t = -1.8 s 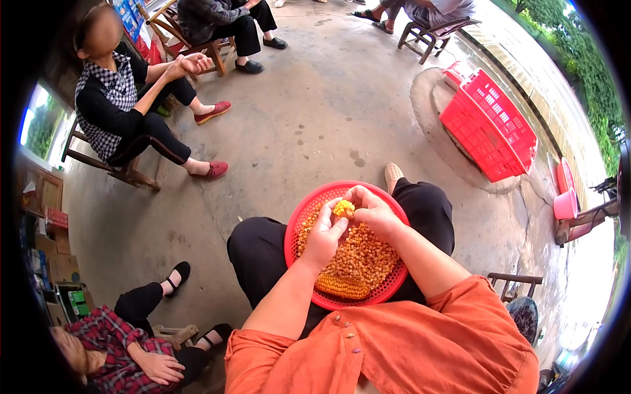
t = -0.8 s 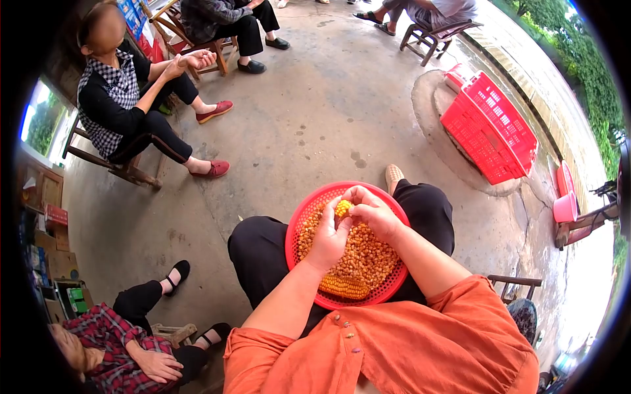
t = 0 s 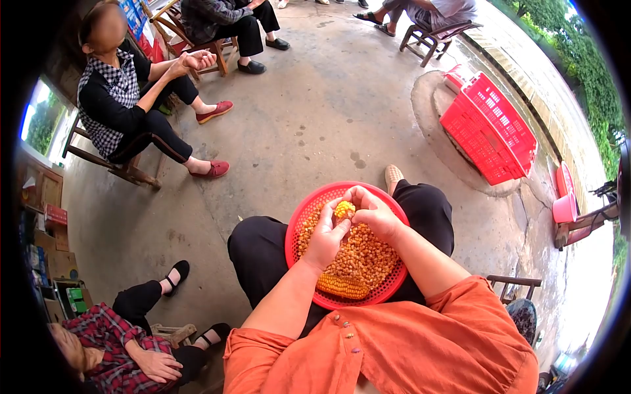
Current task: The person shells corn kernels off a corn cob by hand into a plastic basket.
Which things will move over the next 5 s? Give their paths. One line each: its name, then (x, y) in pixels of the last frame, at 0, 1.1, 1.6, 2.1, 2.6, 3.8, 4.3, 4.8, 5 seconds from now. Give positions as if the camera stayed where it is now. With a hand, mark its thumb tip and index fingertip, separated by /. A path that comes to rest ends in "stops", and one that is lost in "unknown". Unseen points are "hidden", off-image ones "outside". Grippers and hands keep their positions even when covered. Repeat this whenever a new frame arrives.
left hand: (349, 220)/(345, 198) (338, 218)/(342, 206) (340, 222)/(348, 210) (338, 220)/(345, 204) (339, 221)/(344, 204) (343, 225)/(344, 205) (344, 224)/(347, 204) (335, 219)/(342, 200) (338, 216)/(345, 200)
right hand: (351, 214)/(345, 199) (355, 211)/(354, 206) (356, 211)/(357, 209) (354, 209)/(353, 207) (351, 211)/(353, 210) (356, 215)/(354, 209) (362, 212)/(355, 210) (350, 210)/(345, 202) (347, 220)/(341, 202)

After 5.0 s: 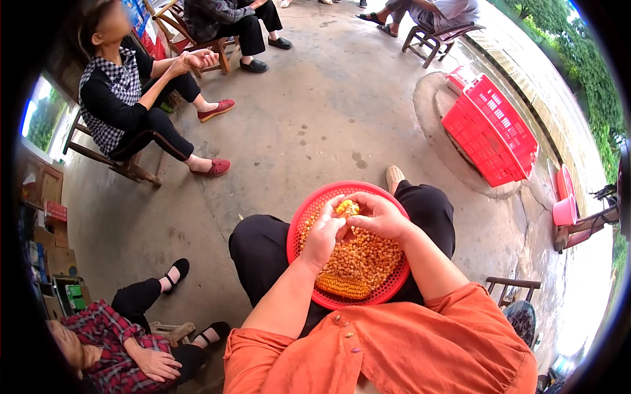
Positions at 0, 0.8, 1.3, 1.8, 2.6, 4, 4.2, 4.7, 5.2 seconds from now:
partly shelled corn cob: (347, 209) (344, 208) (343, 215) (342, 217) (342, 212) (342, 233) (343, 221) stops
round red plastic basket: (350, 246) (350, 246) (350, 246) (350, 246) (350, 246) (337, 248) (338, 245) (347, 244) (347, 244)
left hand: (340, 217)/(347, 200) (329, 208)/(336, 205) (332, 219)/(342, 207) (333, 221)/(344, 205) (336, 222)/(343, 207) (328, 239)/(337, 228) (327, 223)/(333, 218) (333, 219)/(341, 212) (335, 221)/(337, 210)
right hand: (350, 221)/(344, 203) (347, 221)/(341, 198) (345, 226)/(337, 204) (345, 228)/(337, 204) (348, 219)/(339, 201) (361, 193)/(356, 186) (355, 191)/(353, 180) (357, 235)/(355, 216) (352, 231)/(352, 212)

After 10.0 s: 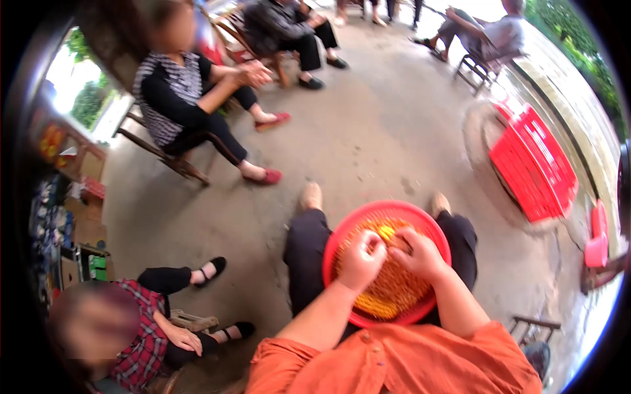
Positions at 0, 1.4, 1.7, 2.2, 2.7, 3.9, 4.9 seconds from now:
left hand: (383, 244)/(379, 242) (380, 240)/(381, 240) (383, 240)/(385, 240) (384, 246)/(385, 241) (384, 244)/(384, 231) (387, 248)/(389, 234) (385, 242)/(389, 234)

